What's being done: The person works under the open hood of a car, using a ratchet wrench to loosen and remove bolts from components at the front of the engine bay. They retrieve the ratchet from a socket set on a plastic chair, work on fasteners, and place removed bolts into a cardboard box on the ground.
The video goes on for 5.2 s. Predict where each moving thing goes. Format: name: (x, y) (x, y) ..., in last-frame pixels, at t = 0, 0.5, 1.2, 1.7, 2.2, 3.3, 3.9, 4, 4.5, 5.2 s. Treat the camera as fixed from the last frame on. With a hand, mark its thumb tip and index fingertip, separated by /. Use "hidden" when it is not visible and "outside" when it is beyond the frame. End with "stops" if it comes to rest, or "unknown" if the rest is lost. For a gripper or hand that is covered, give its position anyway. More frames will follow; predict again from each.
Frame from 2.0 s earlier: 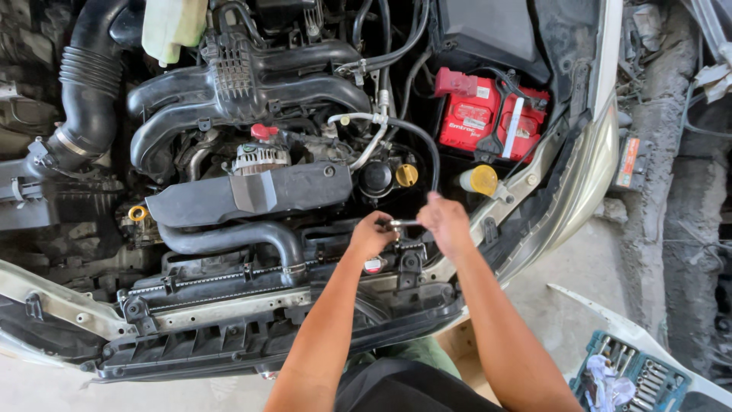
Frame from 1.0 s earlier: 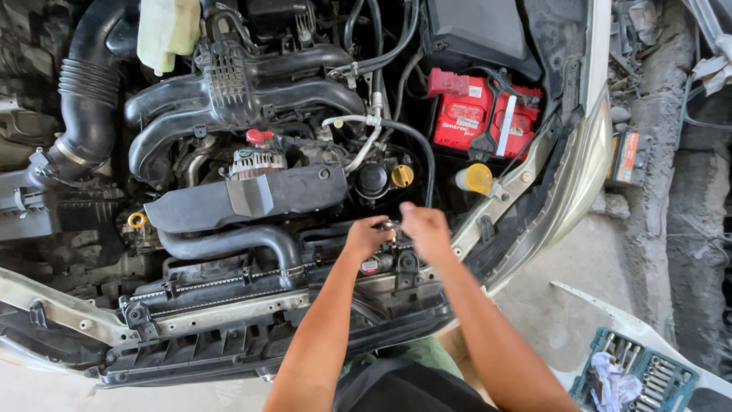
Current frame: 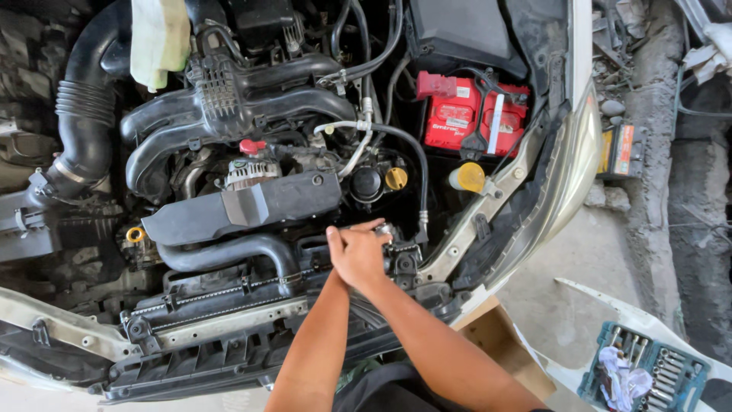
chrome ratchet wrench: (381, 231) (416, 223) (412, 224) (408, 224) hidden (395, 228) (380, 232) (381, 230) (409, 221) (389, 225)
left hand: (376, 226)/(389, 215) (392, 235)/(384, 217) (391, 230)/(387, 222) (391, 236)/(376, 217) (388, 226)/(390, 222) (392, 235)/(385, 218) (391, 240)/(382, 221) (391, 236)/(383, 224) stops
right hand: (331, 230)/(340, 247) (458, 184)/(466, 214) (362, 225)/(364, 244) (440, 187)/(453, 211) (352, 230)/(361, 248) (409, 204)/(419, 227) (329, 237)/(334, 249) (340, 231)/(344, 245) (445, 180)/(452, 207) (399, 209)/(400, 224)

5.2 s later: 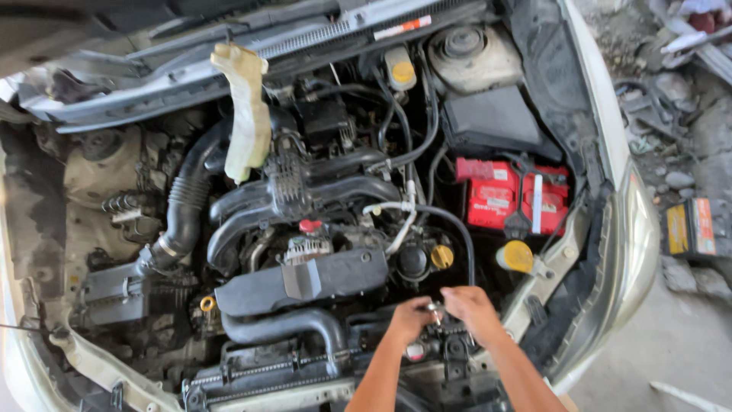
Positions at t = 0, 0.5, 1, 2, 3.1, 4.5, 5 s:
chrome ratchet wrench: (438, 306) (442, 305) (446, 304) (456, 304) (466, 302) (462, 303) (455, 303)
right hand: (448, 289)/(450, 305) (403, 299)/(405, 313) (461, 279)/(455, 288) (469, 273)/(482, 298) (502, 266)/(511, 292) (495, 270)/(500, 296) (474, 270)/(483, 296)

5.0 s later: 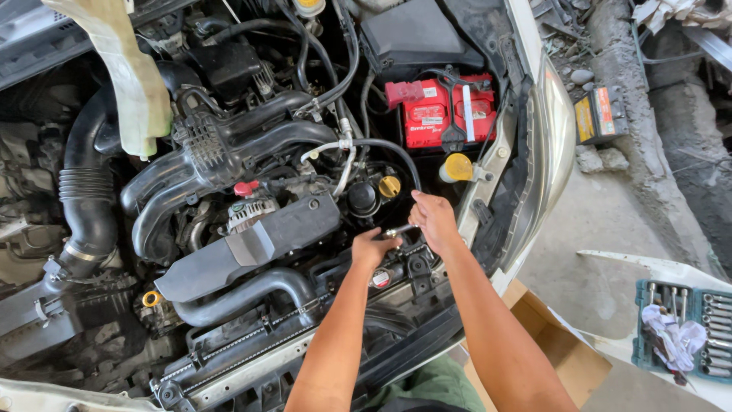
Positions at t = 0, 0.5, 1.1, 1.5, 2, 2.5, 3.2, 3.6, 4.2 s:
chrome ratchet wrench: (406, 228) (407, 229) (408, 230) (408, 231) (410, 232) (419, 231) (416, 231) (412, 227) (434, 235)
left hand: (402, 241)/(379, 227) (401, 242)/(381, 231) (398, 245)/(379, 238) (398, 245)/(381, 239) (403, 246)/(396, 239) stops
right hand: (417, 190)/(430, 213) (417, 192)/(431, 214) (420, 195)/(433, 217) (421, 197)/(433, 218) (426, 198)/(439, 220) (432, 210)/(423, 220) (428, 228)/(433, 229) (422, 222)/(433, 223) (445, 246)/(448, 247)

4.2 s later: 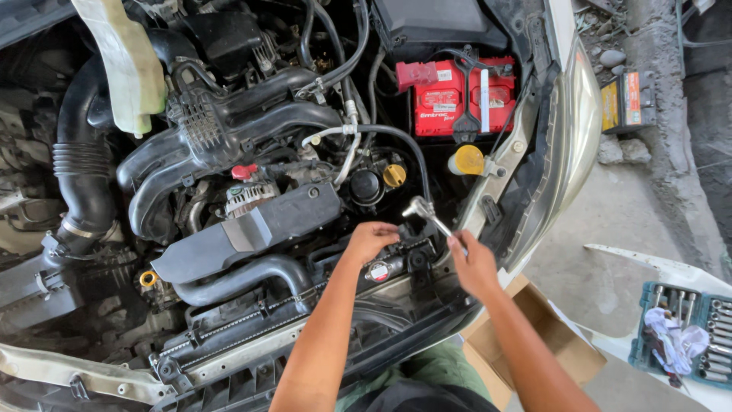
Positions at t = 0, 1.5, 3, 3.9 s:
chrome ratchet wrench: (439, 225) (431, 242) stops
left hand: (400, 236)/(400, 228) (408, 230)/(394, 232) (405, 227)/(400, 228) (388, 214)/(394, 214)
right hand: (450, 238)/(453, 238) (437, 258)/(444, 261) stops

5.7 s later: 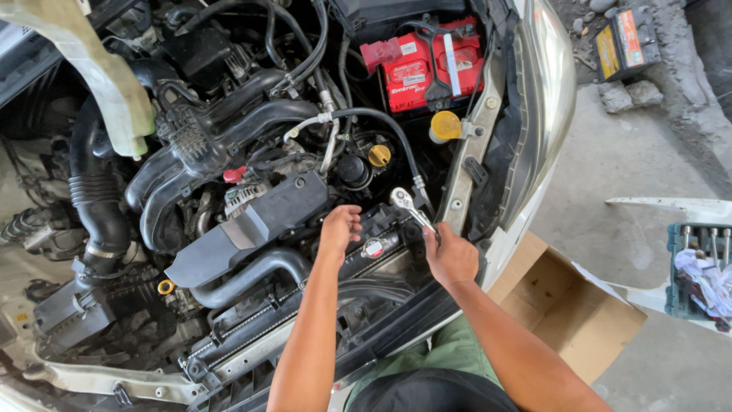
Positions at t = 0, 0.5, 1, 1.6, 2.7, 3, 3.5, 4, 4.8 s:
chrome ratchet wrench: (417, 215) (417, 215) (363, 229) (343, 236) (335, 235) (337, 235) (339, 234) (346, 233) hidden
left hand: (350, 216)/(360, 209) (299, 238)/(311, 252) (312, 244)/(314, 243) (303, 226)/(333, 235) (329, 247)/(322, 252) (315, 239)/(317, 241) (318, 231)/(321, 234) (326, 240)/(322, 244) (333, 258)/(334, 264)
right hand: (426, 230)/(437, 235) (428, 230)/(437, 233) (376, 233)/(389, 234) (349, 237)/(365, 237) (337, 236)/(352, 231) (330, 242)/(336, 242) (343, 234)/(354, 232) (348, 231)/(364, 229) (337, 257)/(336, 250)

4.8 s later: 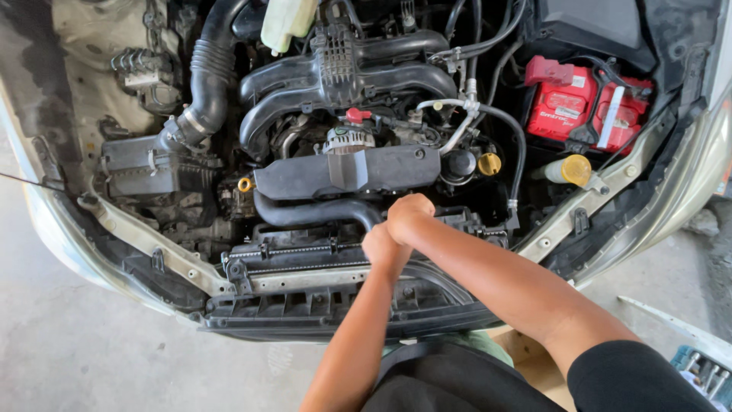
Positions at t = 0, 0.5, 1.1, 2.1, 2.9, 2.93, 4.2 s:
left hand: (404, 231)/(399, 236) (406, 216)/(403, 223) (400, 221)/(398, 223) (397, 215)/(387, 214) stops
right hand: (413, 233)/(411, 225) (412, 221)/(412, 216) (429, 213)/(433, 214) (427, 211)/(429, 218) (425, 213)/(432, 220) (426, 213)/(431, 221) (433, 219)/(430, 223)

